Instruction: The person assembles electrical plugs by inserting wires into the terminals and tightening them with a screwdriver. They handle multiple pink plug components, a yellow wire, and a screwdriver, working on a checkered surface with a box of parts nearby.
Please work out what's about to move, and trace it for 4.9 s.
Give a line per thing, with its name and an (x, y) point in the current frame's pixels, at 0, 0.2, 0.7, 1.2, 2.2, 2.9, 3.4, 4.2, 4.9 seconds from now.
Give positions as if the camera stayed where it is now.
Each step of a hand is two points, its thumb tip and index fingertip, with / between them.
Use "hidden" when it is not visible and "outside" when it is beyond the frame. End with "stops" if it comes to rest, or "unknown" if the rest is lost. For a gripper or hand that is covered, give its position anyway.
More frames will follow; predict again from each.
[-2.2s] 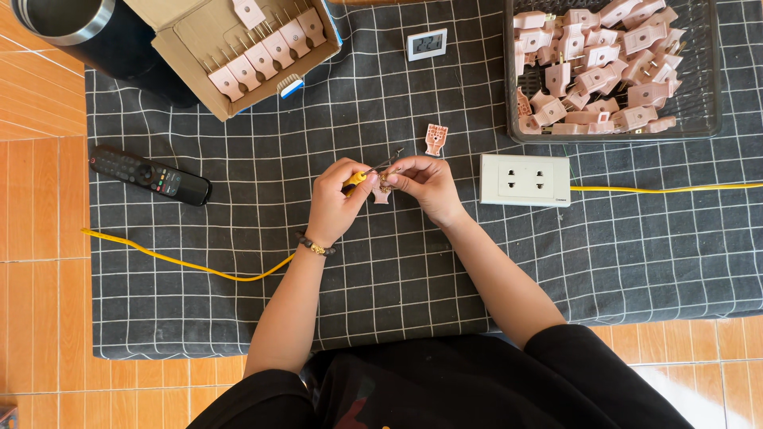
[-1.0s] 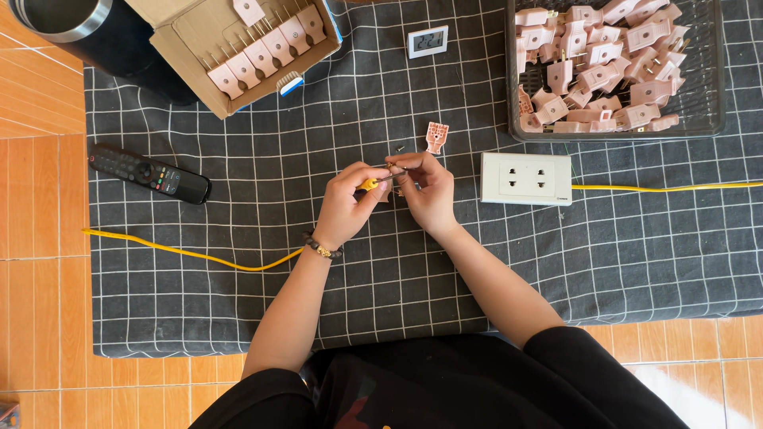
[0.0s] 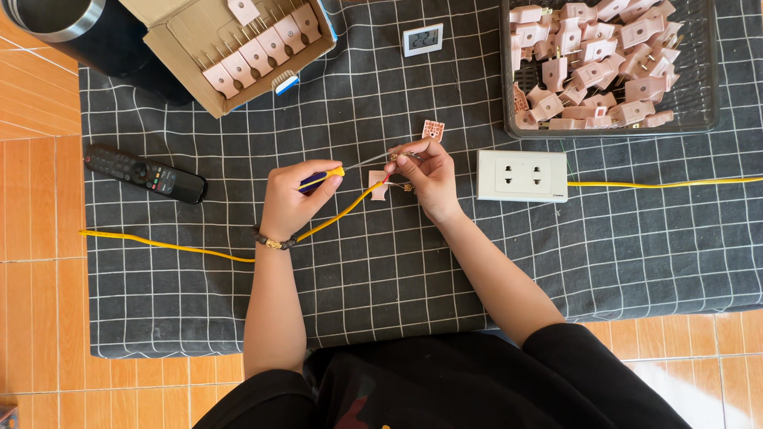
yellow-handled screwdriver: (340, 170) (337, 174) (334, 172) (333, 170) (334, 170) (336, 171) (335, 170) (327, 158) (320, 169)
left hand: (340, 177)/(343, 165) (335, 178)/(339, 169) (333, 173)/(335, 170) (325, 162)/(331, 163) (321, 161)/(327, 148) (330, 165)/(337, 154) (330, 165)/(338, 158) (325, 155)/(318, 136) (379, 178)/(386, 169)

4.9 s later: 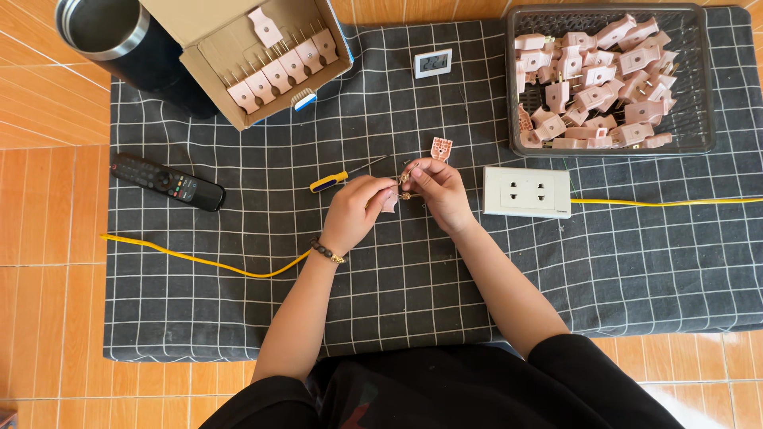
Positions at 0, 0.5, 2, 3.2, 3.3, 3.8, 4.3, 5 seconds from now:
yellow wire with brass pins: (262, 276) (261, 284) (262, 289) (259, 290) (260, 290) (259, 290) (253, 300) (253, 303)
pink plug housing half, ribbed inside: (441, 149) (441, 149) (424, 162) (391, 180) (392, 180) (399, 186) (390, 197) (385, 199)
left hand: (389, 191)/(396, 182) (393, 196)/(395, 186) (390, 189)/(388, 184) (381, 179)/(377, 180) (383, 183)/(379, 182) (389, 192)/(384, 189) (381, 188)/(371, 203) (369, 184)/(364, 202)
right hand: (412, 169)/(407, 165) (402, 176)/(400, 172) (419, 166)/(439, 140) (394, 188)/(384, 167) (392, 188)/(383, 168) (393, 187)/(387, 174) (377, 203)/(374, 189) (376, 209)/(373, 189)

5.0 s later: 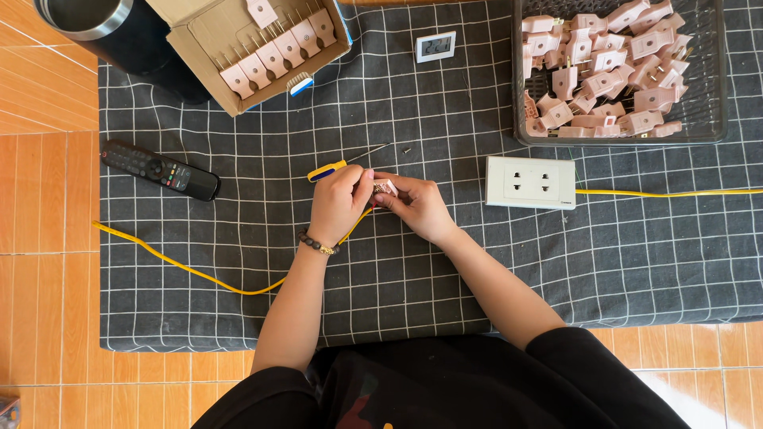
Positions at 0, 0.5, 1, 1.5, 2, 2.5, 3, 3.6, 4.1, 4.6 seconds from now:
pink plug housing half, ribbed inside: (385, 187) (384, 187) (384, 187) (388, 183) (392, 178) (385, 186) (364, 169) (374, 184) (381, 196) (383, 195)
left hand: (369, 171)/(364, 191) (370, 171)/(365, 194) (369, 171)/(364, 195) (372, 168)/(372, 179) (385, 175)/(385, 163) (379, 174)/(382, 171) (355, 160)/(357, 156) (369, 170)/(373, 171) (376, 180)/(383, 185) (379, 180)/(389, 187)
right hand: (376, 197)/(373, 177) (377, 198)/(374, 173) (375, 201)/(373, 173) (378, 188)/(370, 173) (383, 182)/(379, 168) (383, 185)/(389, 158) (386, 187)/(388, 169) (387, 183)/(383, 180) (392, 177)/(385, 182) (394, 174)/(387, 182)

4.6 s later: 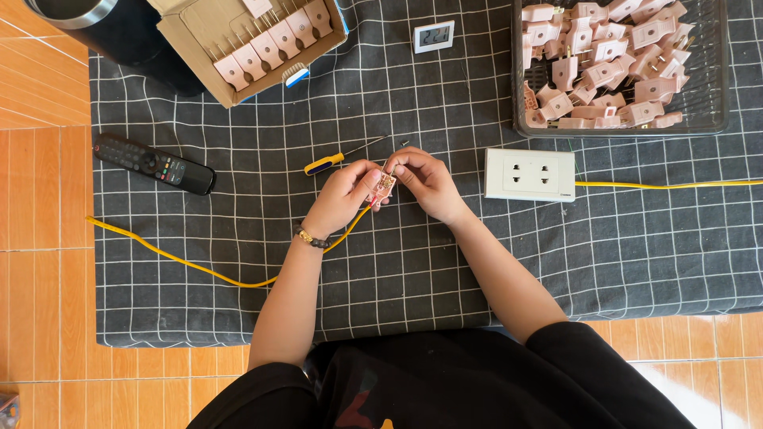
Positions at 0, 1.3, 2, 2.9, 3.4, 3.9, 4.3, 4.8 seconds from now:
yellow wire with brass pins: (247, 285) (246, 289) (248, 284) (251, 275) (252, 273) (252, 271) (258, 259) (258, 260)
pink plug housing half, ribbed inside: (383, 187) (381, 189) (385, 183) (387, 172) (393, 171) (388, 177) (398, 171) (398, 172)
pink plug cover half: (385, 187) (385, 187) (385, 187) (385, 187) (385, 187) (385, 187) (382, 178) (372, 163)
left hand: (379, 172)/(388, 178) (381, 175)/(388, 176) (389, 176)/(392, 170) (385, 168)/(389, 160) (385, 169)/(384, 157) (384, 172)/(380, 156) (382, 189)/(388, 163) (372, 180)/(373, 158)
right hand: (394, 166)/(387, 173) (394, 167)/(387, 173) (400, 163)/(388, 169) (386, 171)/(375, 156) (392, 166)/(379, 161) (383, 169)/(372, 172) (395, 161)/(384, 161) (396, 160)/(384, 162)

